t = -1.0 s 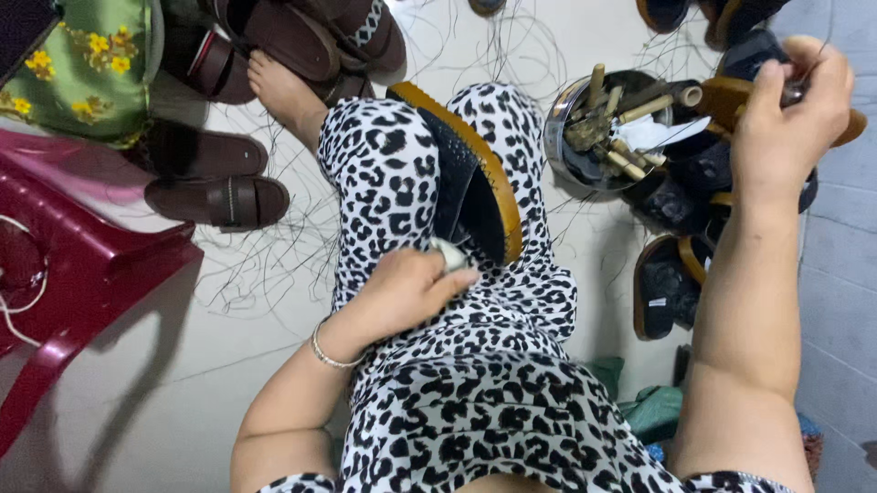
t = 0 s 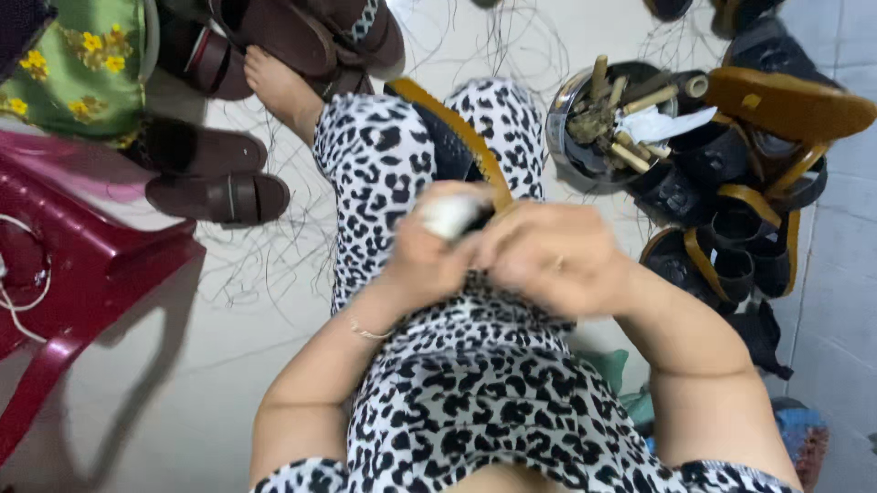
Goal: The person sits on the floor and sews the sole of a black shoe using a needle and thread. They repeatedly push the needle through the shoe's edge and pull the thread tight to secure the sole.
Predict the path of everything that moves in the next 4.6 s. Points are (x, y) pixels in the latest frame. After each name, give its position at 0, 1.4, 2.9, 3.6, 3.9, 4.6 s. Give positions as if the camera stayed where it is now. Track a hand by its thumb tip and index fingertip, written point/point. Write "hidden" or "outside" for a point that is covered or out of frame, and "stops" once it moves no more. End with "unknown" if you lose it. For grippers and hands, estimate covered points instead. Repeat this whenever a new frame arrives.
black shoe with tan sole: (459, 153) (462, 156) (463, 157) (463, 155) (473, 156) (472, 167)
sewing awl with dark handle: hidden (527, 255) (515, 236) (530, 239) (552, 239) (623, 206)
thin black thread: hidden hidden (479, 237) (515, 242) (567, 184) (481, 232)
left hand: (488, 239)/(484, 202) (504, 265)/(483, 181) (477, 264)/(483, 245) (496, 241)/(484, 199) (479, 194)/(482, 171) (460, 246)/(464, 234)
right hand: (510, 261)/(506, 280) (542, 274)/(519, 241) (517, 245)/(510, 223) (519, 239)/(523, 255) (548, 190)/(539, 227) (604, 184)/(593, 186)

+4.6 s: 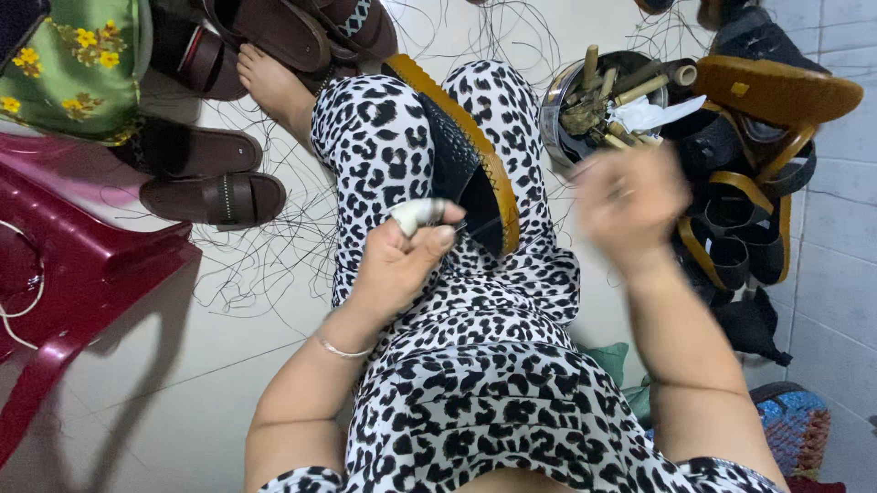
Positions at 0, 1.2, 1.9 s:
sewing awl with dark handle: (621, 193) (565, 251) (519, 226)
left hand: (456, 239)/(460, 226) (515, 256)/(507, 217) (442, 207)/(398, 152)
right hand: (602, 171)/(590, 173) (524, 233)/(511, 242) (552, 240)/(526, 221)

